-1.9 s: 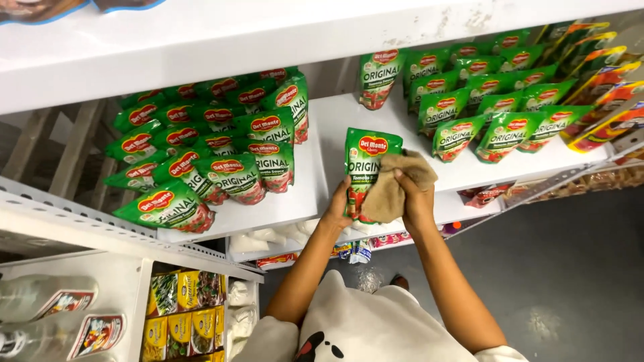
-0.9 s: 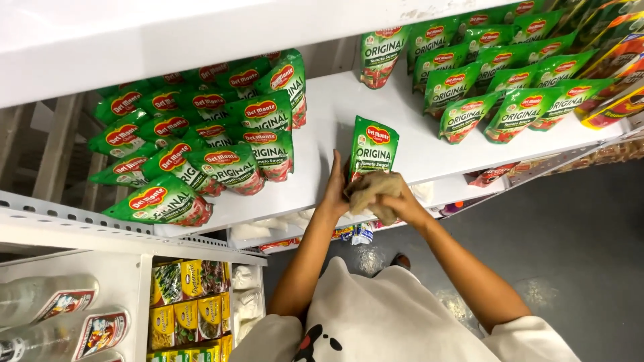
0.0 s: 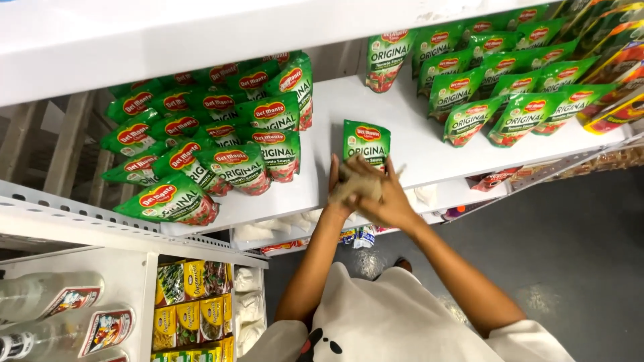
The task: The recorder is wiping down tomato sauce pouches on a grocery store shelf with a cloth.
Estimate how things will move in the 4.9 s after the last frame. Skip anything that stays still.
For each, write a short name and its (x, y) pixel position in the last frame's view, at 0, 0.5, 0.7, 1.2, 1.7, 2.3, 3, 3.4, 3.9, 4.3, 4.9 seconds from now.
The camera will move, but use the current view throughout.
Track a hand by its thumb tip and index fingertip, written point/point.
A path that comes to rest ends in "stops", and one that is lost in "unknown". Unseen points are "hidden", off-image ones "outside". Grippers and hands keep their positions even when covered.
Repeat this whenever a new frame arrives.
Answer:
tan cleaning cloth: (360, 182) (398, 175) (388, 196) (410, 149) (392, 157) (392, 156) (398, 155) (388, 156) (386, 194) (400, 170) (371, 185)
green Del Monte tomato sauce pouch: (365, 159) (378, 168) (370, 154) (392, 106) (390, 96) (394, 94) (400, 80) stops
green Del Monte tomato sauce pouch: (278, 155) (278, 155) (278, 155) (278, 155) (278, 155) (278, 155) (278, 155) (281, 162) (389, 169) (389, 152) (372, 155)
left hand: (333, 157)/(360, 156) (371, 175)/(373, 153) (360, 167)/(361, 146) (382, 116)/(376, 112) (394, 118)/(383, 106) (389, 81)/(373, 64) (372, 114)/(362, 99) (281, 144)/(256, 113) (388, 169)/(385, 167) (377, 158)/(376, 141) (335, 151)/(363, 158)
right hand: (352, 200)/(343, 182) (407, 154)/(409, 148) (390, 179)/(397, 171) (405, 146)/(420, 122) (390, 159)/(398, 141) (389, 160)/(397, 141) (393, 159)/(406, 135) (386, 166)/(394, 141) (379, 190)/(395, 155) (407, 149)/(427, 134) (348, 216)/(339, 180)

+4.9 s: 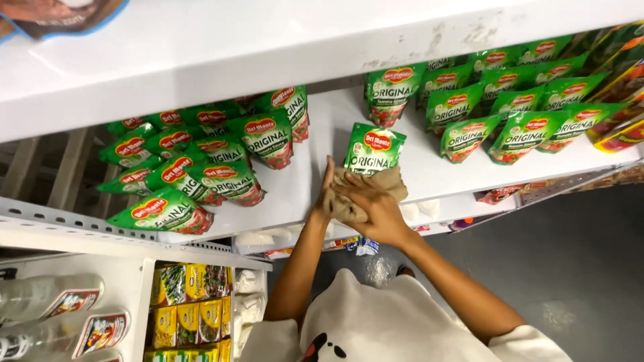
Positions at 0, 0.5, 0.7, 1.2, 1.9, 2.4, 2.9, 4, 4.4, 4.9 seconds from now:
tan cleaning cloth: (364, 193) (360, 187) (365, 181) (364, 167) (385, 154) (368, 177) (366, 198) (394, 191) (414, 167) (407, 156)
green Del Monte tomato sauce pouch: (370, 163) (364, 162) (369, 164) (361, 168) (354, 165) (354, 166) (342, 158) (352, 162) (407, 136) (423, 115)
left hand: (333, 158)/(360, 165) (321, 159)/(344, 156) (342, 167)/(347, 142) (321, 150)/(347, 153) (338, 160)/(342, 155) (325, 155)/(349, 160) (314, 154)/(338, 152) (352, 170)/(341, 159) (393, 130)/(388, 120) (397, 103)/(395, 96)
right hand: (340, 223)/(332, 187) (347, 208)/(347, 177) (352, 197)/(352, 168) (346, 185)/(350, 151) (374, 173)/(375, 143) (351, 191)/(356, 163) (357, 213)/(360, 188) (381, 189)/(387, 165) (400, 161)/(411, 139) (403, 146)/(418, 127)

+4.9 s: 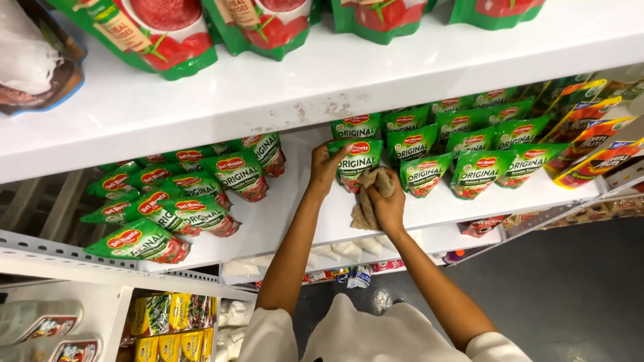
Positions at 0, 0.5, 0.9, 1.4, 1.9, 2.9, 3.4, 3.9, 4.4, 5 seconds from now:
tan cleaning cloth: (370, 196) (365, 201) (364, 201) (362, 201) (363, 201) (312, 173) (306, 196) (316, 222) (316, 213) (345, 245)
green Del Monte tomato sauce pouch: (266, 152) (266, 152) (266, 152) (269, 152) (317, 192) (310, 196) (315, 189) (306, 190) (306, 188) (321, 209)
left hand: (353, 148)/(353, 141) (351, 187)/(345, 169) (333, 187)/(331, 160) (261, 134)/(259, 123) (311, 176)/(312, 164) (297, 189)/(301, 183) (295, 195)/(302, 192) (281, 187)/(298, 183) (277, 187)/(303, 189) (329, 222)/(321, 208)
right hand: (366, 186)/(379, 168) (359, 199)/(369, 184) (357, 197)/(366, 182) (358, 197)/(367, 184) (358, 197)/(368, 183) (304, 183)/(313, 151) (301, 206)/(295, 187) (305, 242)/(298, 225) (302, 231)/(296, 218) (331, 240)/(330, 232)

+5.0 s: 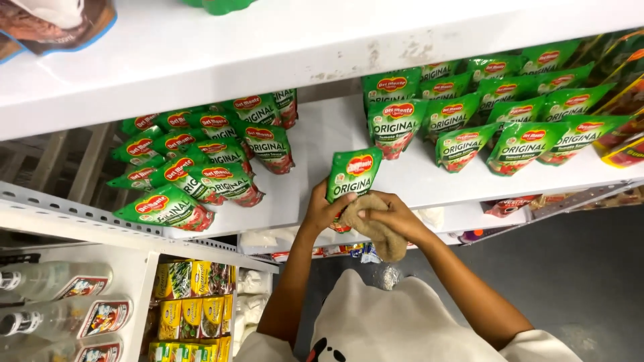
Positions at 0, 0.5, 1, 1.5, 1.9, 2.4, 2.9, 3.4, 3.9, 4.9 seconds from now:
tan cleaning cloth: (375, 223) (365, 195) (371, 196) (370, 199) (368, 200) (374, 200) (387, 214) (394, 185) (376, 191) (340, 207)
green Del Monte tomato sauce pouch: (351, 185) (335, 171) (351, 88) (355, 95) (337, 95) stops
green Del Monte tomato sauce pouch: (268, 147) (268, 147) (268, 147) (268, 147) (268, 147) (300, 160) (341, 193) (342, 178) (346, 178) (342, 188)
left hand: (358, 199)/(350, 185) (329, 163)/(334, 147) (338, 53)/(318, 58) (347, 49)/(316, 40) (314, 72)/(281, 55) (296, 148)/(298, 148) (339, 147)/(342, 152) (282, 170)/(302, 154) (322, 157)/(313, 153) (312, 156)/(329, 168)
right hand: (361, 217)/(359, 209) (353, 189)/(352, 175) (366, 193)/(363, 178) (366, 196)/(364, 181) (365, 196)/(362, 181) (371, 193)/(369, 179) (369, 205)/(376, 193) (388, 170)/(396, 167) (367, 183)/(375, 168) (331, 221)/(327, 206)

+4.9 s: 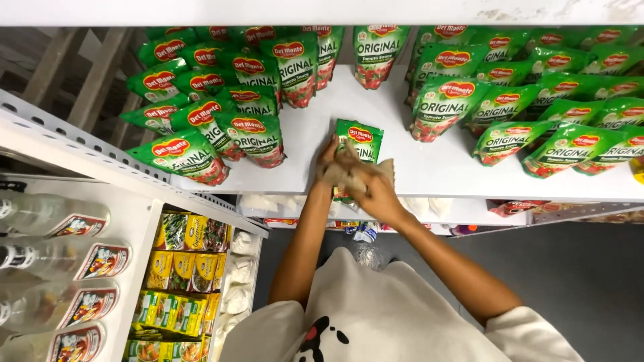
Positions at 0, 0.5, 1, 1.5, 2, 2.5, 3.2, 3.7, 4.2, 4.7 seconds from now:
tan cleaning cloth: (355, 175) (357, 178) (389, 180) (390, 176) (381, 177) (380, 175) (394, 177) (388, 191) (369, 173) (356, 179)
green Del Monte tomato sauce pouch: (356, 157) (351, 145) (372, 153) (354, 136) (363, 85) (369, 83) (385, 71) stops
green Del Monte tomato sauce pouch: (295, 70) (295, 70) (295, 70) (295, 70) (295, 70) (295, 70) (336, 119) (372, 177) (362, 153) (350, 156)
left hand: (327, 121)/(342, 136) (332, 127)/(339, 120) (363, 136)/(374, 122) (360, 162)/(341, 131) (371, 112)/(354, 84) (359, 100)/(337, 67) (324, 108)/(333, 107) (377, 138)/(381, 119) (344, 151)/(352, 144) (326, 166)/(342, 159)
right hand: (344, 187)/(342, 172) (348, 186)/(346, 177) (374, 171)/(376, 165) (375, 170)/(385, 156) (376, 180)/(380, 164) (373, 178)/(380, 163) (391, 169)/(397, 151) (381, 173)/(387, 163) (358, 171)/(379, 128) (341, 180)/(350, 138)

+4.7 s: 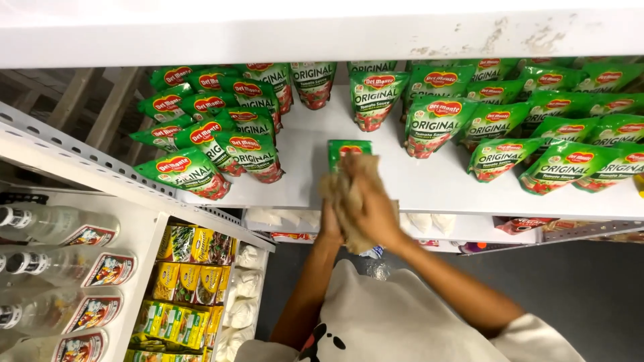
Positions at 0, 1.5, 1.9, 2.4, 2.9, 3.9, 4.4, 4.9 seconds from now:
tan cleaning cloth: (352, 199) (396, 188) (394, 186) (392, 187) (395, 188) (433, 221) (458, 244) (498, 288)
green Del Monte tomato sauce pouch: (348, 176) (379, 130) (387, 123) stops
green Del Monte tomato sauce pouch: (313, 83) (313, 83) (313, 83) (328, 94) (345, 106) (403, 217) (427, 286) (454, 317)
left hand: (326, 185)/(342, 178) (382, 144)/(365, 128) (363, 126)/(352, 110) (317, 59)/(309, 48) (326, 88)/(324, 88) (379, 217)/(393, 210) (397, 247)/(420, 251) (403, 238)/(425, 250)
right hand: (337, 199)/(346, 159) (391, 176)/(400, 170) (388, 176)/(397, 167) (389, 176)/(396, 171) (394, 176)/(401, 168) (442, 202)/(449, 195) (444, 243)/(476, 212) (488, 289)/(502, 264)

